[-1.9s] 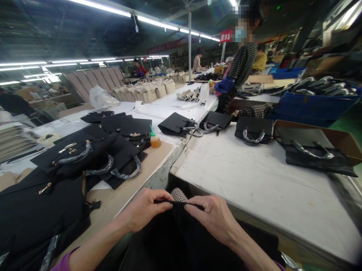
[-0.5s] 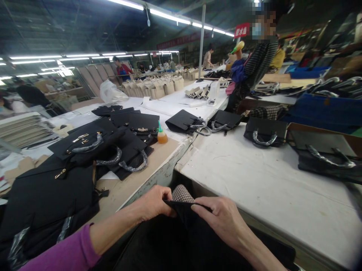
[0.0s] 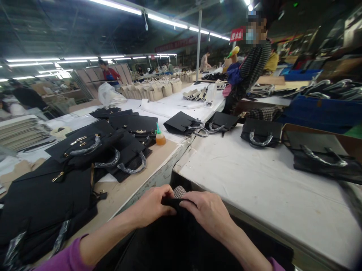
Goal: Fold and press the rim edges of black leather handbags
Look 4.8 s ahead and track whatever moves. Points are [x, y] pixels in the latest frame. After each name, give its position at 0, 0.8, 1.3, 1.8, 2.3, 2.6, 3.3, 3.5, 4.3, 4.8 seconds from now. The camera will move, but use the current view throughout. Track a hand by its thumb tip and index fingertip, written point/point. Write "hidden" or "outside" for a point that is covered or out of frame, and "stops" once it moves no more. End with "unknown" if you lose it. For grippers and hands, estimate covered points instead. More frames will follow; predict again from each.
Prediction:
black leather handbag: [176, 239] [175, 235] [175, 238] [179, 236] [180, 236] [180, 237] [182, 239] [183, 240] [181, 239] [187, 226]
left hand: [175, 213]/[173, 203] [170, 196]/[175, 200] [172, 213]/[172, 216] [175, 198]/[171, 203] [175, 199]/[171, 203] [174, 200]/[173, 200] [178, 200]/[181, 205] [178, 202]/[180, 205] [178, 200]/[178, 202] [182, 197]/[183, 197]
right hand: [183, 202]/[181, 202] [184, 200]/[184, 204] [184, 201]/[183, 201] [186, 201]/[184, 202] [184, 207]/[183, 201] [182, 204]/[184, 206] [188, 206]/[184, 207] [189, 206]/[186, 207] [187, 202]/[184, 205] [193, 196]/[186, 198]

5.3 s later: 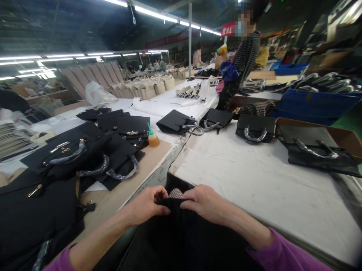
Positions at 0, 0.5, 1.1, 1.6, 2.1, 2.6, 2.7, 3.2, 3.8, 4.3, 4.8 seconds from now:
black leather handbag: [180, 239] [183, 247] [184, 256] [182, 255] [180, 253] [177, 254] [174, 254] [173, 250] [181, 255] [191, 253] [197, 252]
left hand: [171, 212]/[168, 203] [173, 218]/[170, 213] [178, 228]/[171, 216] [175, 229]/[171, 217] [169, 210]/[172, 216] [164, 213]/[163, 217] [163, 213]/[161, 216] [162, 210]/[168, 209] [152, 250]/[166, 221] [151, 263]/[164, 229] outside/[147, 252]
right hand: [184, 205]/[182, 212] [186, 215]/[185, 221] [185, 224]/[177, 216] [179, 214]/[177, 215] [183, 209]/[181, 211] [180, 209]/[179, 210] [179, 207]/[178, 209] [177, 204]/[173, 207] [178, 208]/[172, 207] [183, 207]/[177, 208] [179, 212]/[174, 214]

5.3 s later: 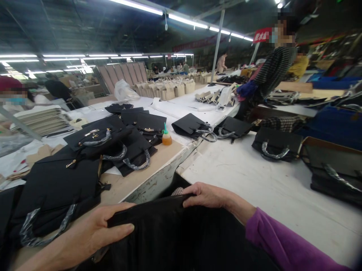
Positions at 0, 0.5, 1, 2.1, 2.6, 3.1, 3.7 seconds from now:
black leather handbag: [184, 237] [183, 230] [191, 246] [182, 267] outside [184, 270] [185, 260]
left hand: [136, 226]/[146, 215] [134, 206]/[146, 190] [144, 239]/[143, 245] [140, 246]/[149, 218] [167, 223]/[161, 236] unknown
right hand: [183, 207]/[178, 207] [181, 196]/[178, 196] [191, 221]/[183, 219] [177, 226]/[192, 229] [175, 229]/[187, 231] [187, 224]/[181, 235] [196, 214]/[183, 218]

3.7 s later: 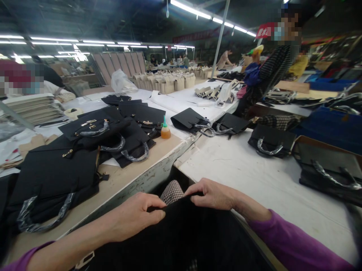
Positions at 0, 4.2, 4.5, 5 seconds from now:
black leather handbag: [184, 241] [191, 214] [194, 215] [192, 223]
right hand: [195, 202]/[182, 205] [190, 187]/[188, 189] [193, 189]/[194, 190] [184, 194]/[179, 189]

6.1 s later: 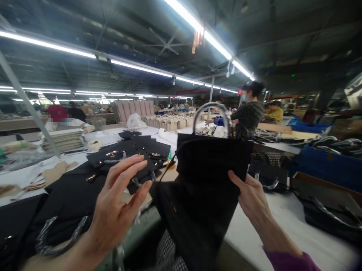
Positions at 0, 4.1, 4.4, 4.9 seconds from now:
black leather handbag: [201, 196] [160, 253] [156, 257] [154, 260]
right hand: [229, 170]/[227, 167] [175, 212]/[180, 216] [173, 209]/[177, 214] [170, 214]/[174, 217]

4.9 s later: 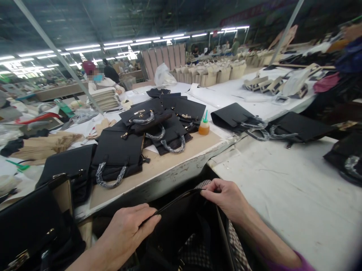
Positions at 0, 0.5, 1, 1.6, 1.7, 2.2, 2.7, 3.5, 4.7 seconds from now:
black leather handbag: [184, 235] [187, 233] [187, 234] [189, 236] [190, 235] [191, 236] [182, 247] [180, 240] [194, 242]
left hand: [158, 215]/[153, 229] [169, 209]/[166, 214] [181, 214]/[179, 212] [184, 202]/[179, 209] [187, 203]/[183, 204] [190, 200]/[183, 210] [185, 208]/[181, 214] [160, 219]/[158, 226] [185, 207]/[185, 210]
right hand: [204, 190]/[209, 195] [200, 192]/[204, 196] [202, 195]/[207, 201] [201, 199]/[205, 204] [201, 199]/[204, 204] [201, 199]/[204, 204] [197, 198]/[186, 196] [198, 193]/[189, 193] [200, 201]/[197, 198]

